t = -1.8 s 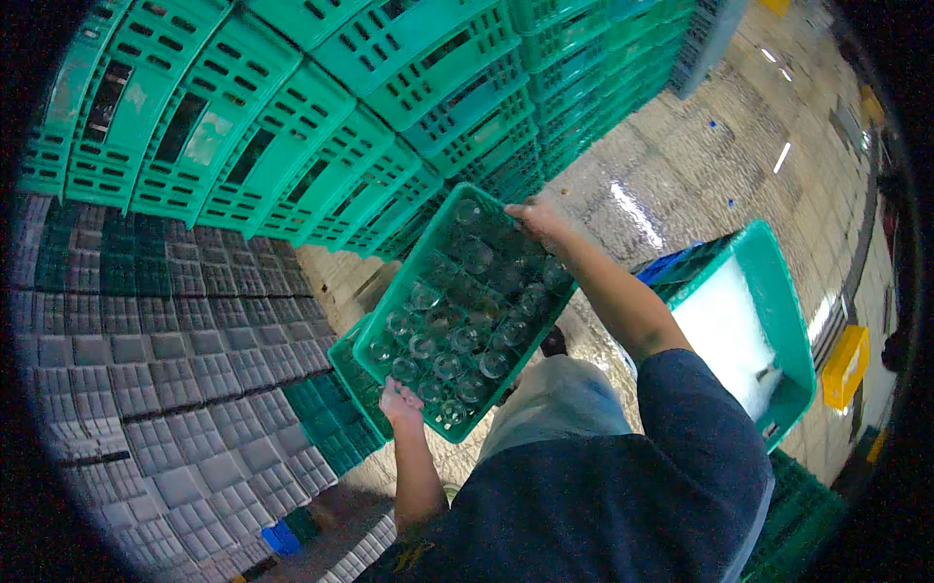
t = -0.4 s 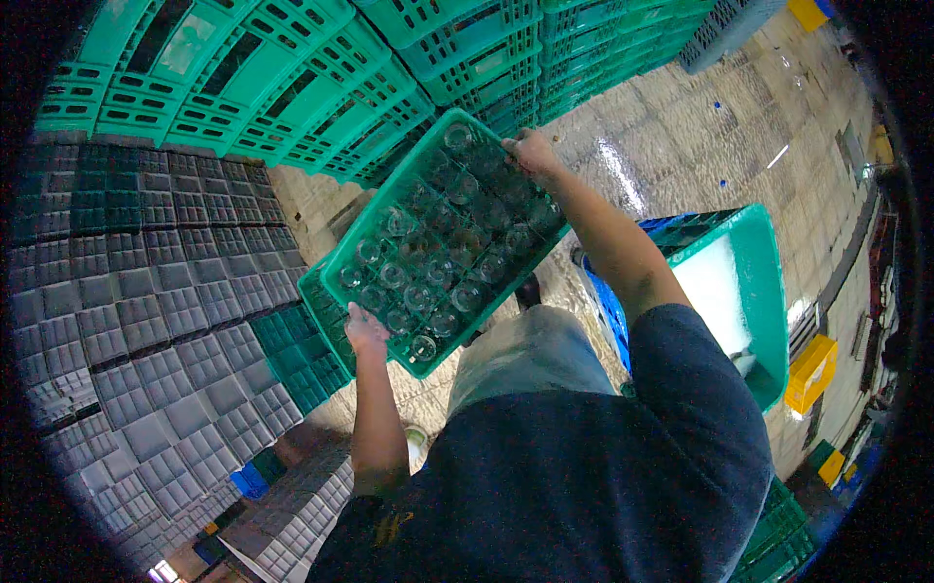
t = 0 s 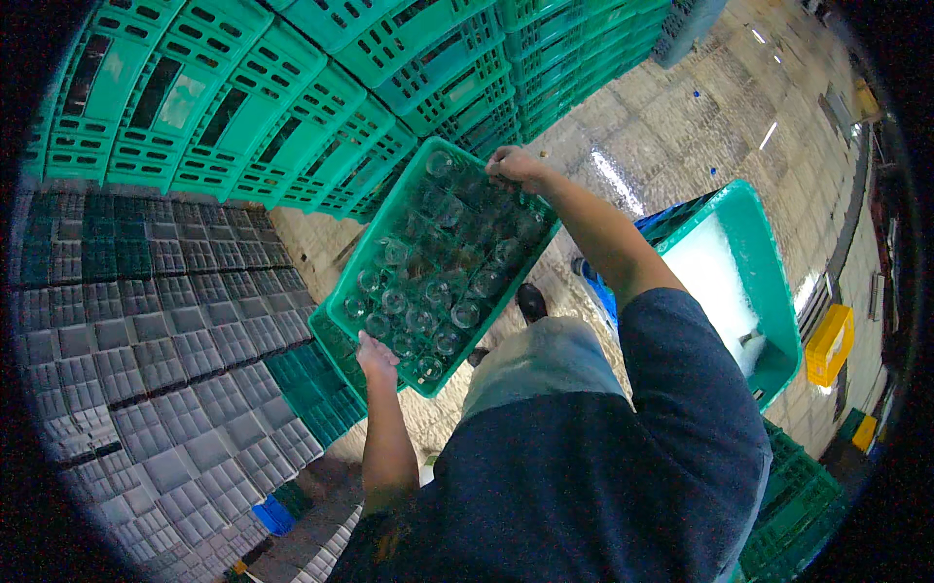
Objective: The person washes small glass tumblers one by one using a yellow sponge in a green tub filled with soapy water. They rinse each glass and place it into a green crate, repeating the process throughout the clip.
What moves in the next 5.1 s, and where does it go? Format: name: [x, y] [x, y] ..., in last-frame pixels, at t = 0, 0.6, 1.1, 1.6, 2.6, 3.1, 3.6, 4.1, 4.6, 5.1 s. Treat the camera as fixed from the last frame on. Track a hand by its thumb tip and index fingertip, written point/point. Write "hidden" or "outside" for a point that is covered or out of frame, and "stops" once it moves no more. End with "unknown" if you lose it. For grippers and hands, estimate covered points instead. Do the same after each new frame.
clear glass tumbler: [429, 369] [429, 369] [429, 369] [416, 368] [565, 410] hidden hidden hidden [510, 385] [524, 362]
left hand: [360, 330]/[373, 341] [395, 354]/[387, 351] [442, 358]/[445, 347] [415, 364]/[413, 342] [553, 418]/[555, 382] [621, 357]/[619, 333] [569, 375]/[559, 348] [531, 384]/[520, 354] [522, 392]/[507, 361] [516, 395]/[492, 370]
right hand: [485, 168]/[491, 167] [538, 175]/[542, 168] [591, 335]/[593, 330] [575, 391]/[577, 386] [552, 415]/[556, 379] [491, 413]/[475, 391] [466, 445]/[454, 434] [454, 426]/[447, 419] [497, 376]/[494, 374] [498, 352]/[498, 361]

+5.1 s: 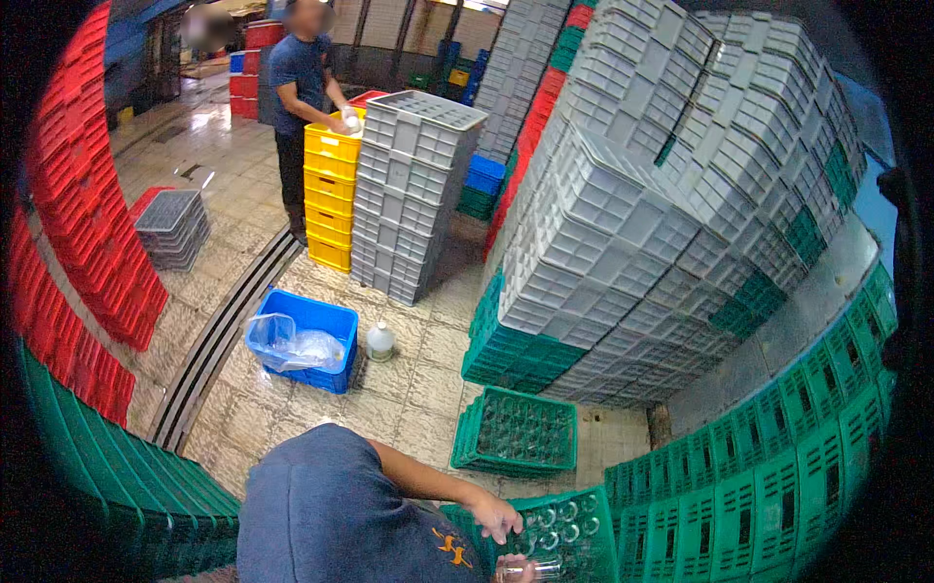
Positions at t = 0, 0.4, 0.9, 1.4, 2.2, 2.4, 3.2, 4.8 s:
clear glass tumbler: [537, 568] [531, 512] [515, 520] [495, 529] outside outside outside outside
left hand: [501, 544]/[518, 533] [542, 507]/[569, 489] [564, 478]/[559, 474] [531, 532]/[532, 531] outside outside outside outside
right hand: [538, 550]/[524, 543] [536, 500]/[523, 496] [518, 486]/[511, 485] [509, 522]/[515, 518] outside outside unknown

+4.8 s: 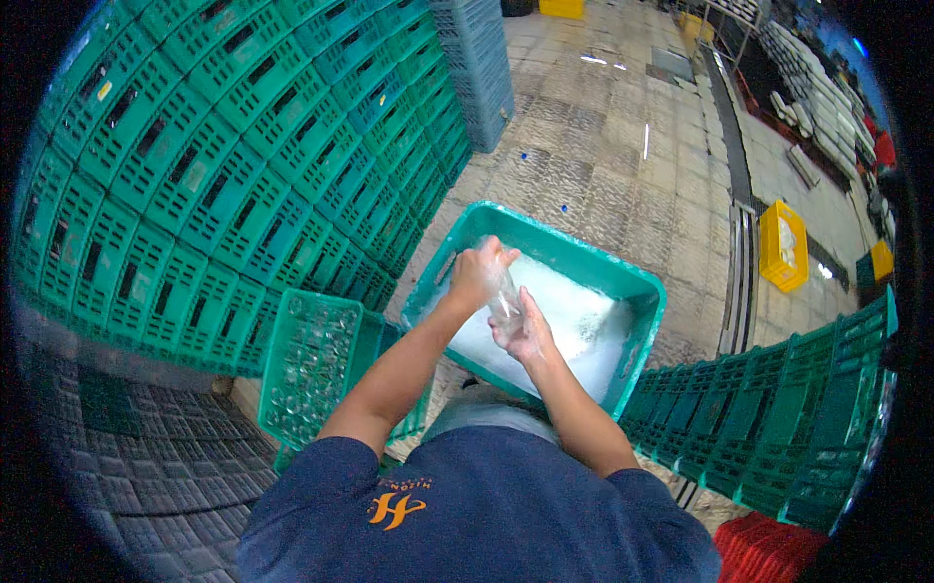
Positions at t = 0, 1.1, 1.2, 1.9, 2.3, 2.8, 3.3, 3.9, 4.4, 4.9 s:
clear glass tumbler: [502, 299] [516, 308] [514, 309] [559, 307] [385, 373] [324, 423] hidden hidden [331, 432] [331, 432]
yellow sponge: [492, 258] [516, 274] [514, 272] [555, 294] [364, 369] [344, 536] outside outside [320, 579] [298, 533]
left hand: [517, 265]/[498, 268] [528, 268]/[514, 274] [525, 260]/[513, 271] [553, 296]/[549, 298] [348, 370]/[356, 365] [334, 542]/[340, 531] outside outside [313, 576]/[312, 575] [288, 528]/[288, 526]
right hand: [525, 287]/[501, 296] [513, 303]/[514, 294] [508, 312]/[511, 299] [563, 286]/[547, 283] [385, 338]/[379, 348] [333, 429]/[323, 415] [354, 420]/[339, 410] [358, 384]/[342, 379] [331, 412]/[318, 408] [336, 416]/[326, 411]

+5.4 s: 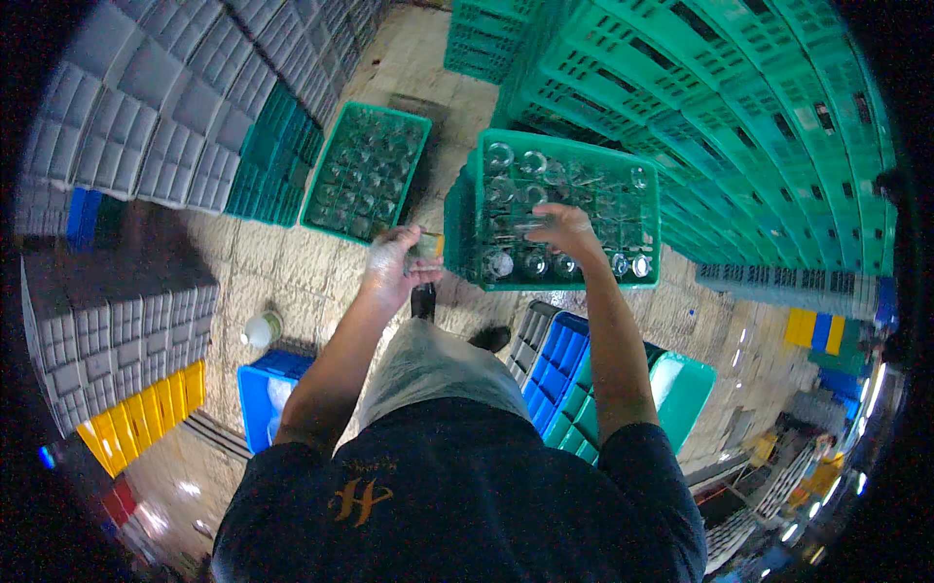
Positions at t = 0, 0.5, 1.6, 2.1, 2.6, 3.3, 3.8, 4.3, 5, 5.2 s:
clear glass tumbler: [522, 226] [630, 356] [642, 498] [660, 454] [675, 442] [670, 433] [660, 440] [648, 438] [638, 438] [638, 436]
yellow sponge: [426, 249] [630, 357] [683, 467] [661, 458] [677, 443] [684, 440] [671, 443] [658, 434] [667, 434] [654, 446]
left hand: [417, 230]/[421, 230] [625, 363]/[642, 347] [674, 464]/[682, 467] [641, 468]/[651, 462] [654, 461]/[667, 452] [687, 440]/[696, 432] [676, 439]/[675, 434] [663, 438]/[665, 431] [662, 442]/[662, 433] [651, 457]/[659, 446]
right hand: [534, 236]/[537, 214] [654, 366]/[647, 349] [634, 515]/[636, 504] [676, 460]/[677, 453] [692, 442]/[692, 434] [683, 439]/[677, 432] [674, 452]/[679, 428] [665, 441]/[661, 429] [661, 443]/[655, 437] [648, 446]/[647, 436]

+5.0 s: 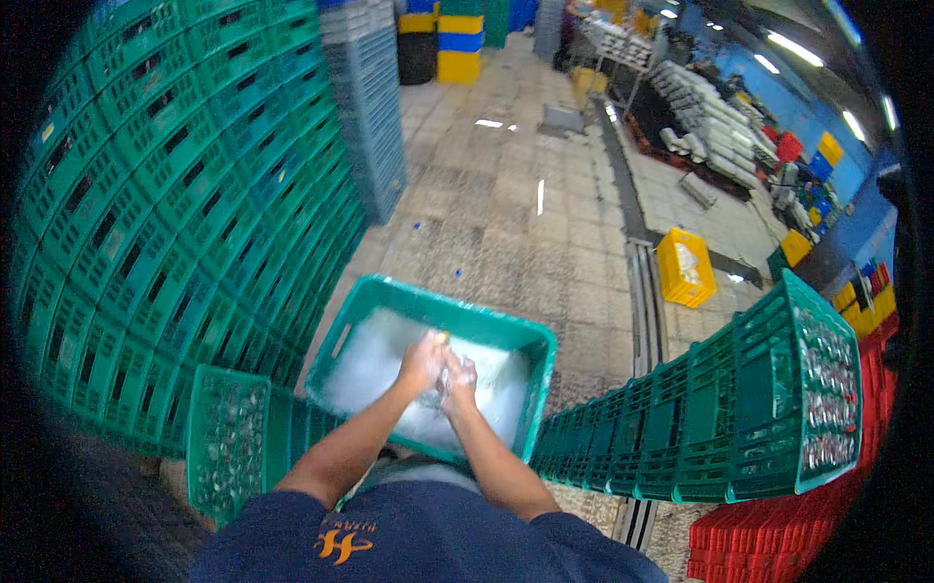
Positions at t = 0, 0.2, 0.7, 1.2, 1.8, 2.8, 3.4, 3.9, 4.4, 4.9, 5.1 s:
clear glass tumbler: [447, 379] [459, 367] [337, 416] [224, 509] [238, 508] stops
clear glass tumbler: hidden hidden [195, 507] [199, 506] [202, 505] [177, 505] [309, 455] [510, 432] [484, 387] [439, 371] [427, 364]
yellow sponge: [441, 341] [440, 372] [301, 430] [207, 507] [233, 551] [193, 530] [241, 449] [344, 409] [460, 353] [425, 379] [421, 371]
left hand: [448, 350]/[442, 347] [456, 374]/[445, 360] [323, 433]/[318, 417] [217, 511]/[206, 504] [235, 545]/[232, 543] [196, 525]/[195, 518] [268, 460]/[262, 436] [437, 422]/[440, 409] [443, 371]/[442, 363] [443, 410]/[451, 364] [433, 401]/[439, 356]
right hand: [455, 346]/[454, 350] [475, 350]/[463, 352] [353, 410]/[356, 393] [279, 473]/[283, 462] [230, 499]/[218, 491] [208, 488]/[195, 474] [354, 424]/[341, 421] [536, 429]/[515, 419] [505, 377]/[494, 375] [450, 333]/[446, 331] [437, 329]/[436, 324]

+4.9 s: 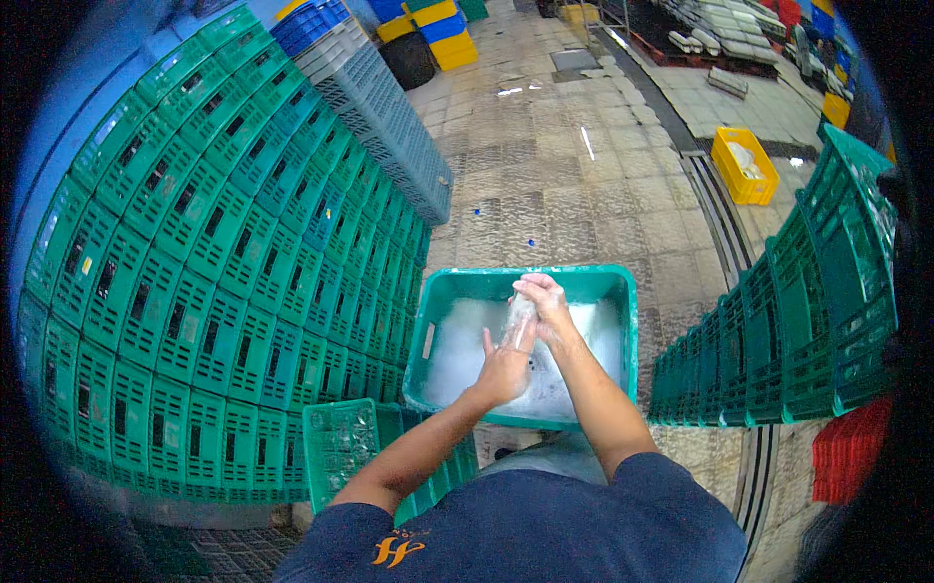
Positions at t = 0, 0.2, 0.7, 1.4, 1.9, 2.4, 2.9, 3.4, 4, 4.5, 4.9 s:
clear glass tumbler: [521, 318] [514, 314] [514, 349] [546, 324] [516, 352] [546, 343] [545, 343] [445, 389] [341, 520] [357, 515] [357, 515]
clear glass tumbler: [331, 511] [331, 511] [331, 511] [331, 511] [331, 511] [331, 511] [331, 511] [331, 511] [331, 511] [331, 511] [347, 500]
yellow sponge: [517, 335] [511, 329] [501, 321] [536, 311] [510, 313] [545, 314] [544, 345] [417, 399] [318, 524] [338, 525] outside
left hand: [542, 360]/[537, 314] [530, 355]/[524, 310] [506, 308]/[490, 320] [522, 306]/[518, 295] [515, 301]/[512, 306] [530, 315]/[530, 301] [530, 338]/[532, 335] [431, 401]/[428, 388] [328, 520]/[324, 520] [342, 529]/[341, 526] [381, 581]/[380, 578]
right hand: [527, 284]/[524, 283] [514, 284]/[512, 280] [503, 341]/[499, 330] [548, 296]/[525, 299] [525, 311]/[517, 314] [553, 301]/[524, 307] [550, 321]/[537, 326] [448, 382]/[446, 377] [378, 480]/[379, 473] [342, 504]/[325, 500] [360, 505]/[352, 505]

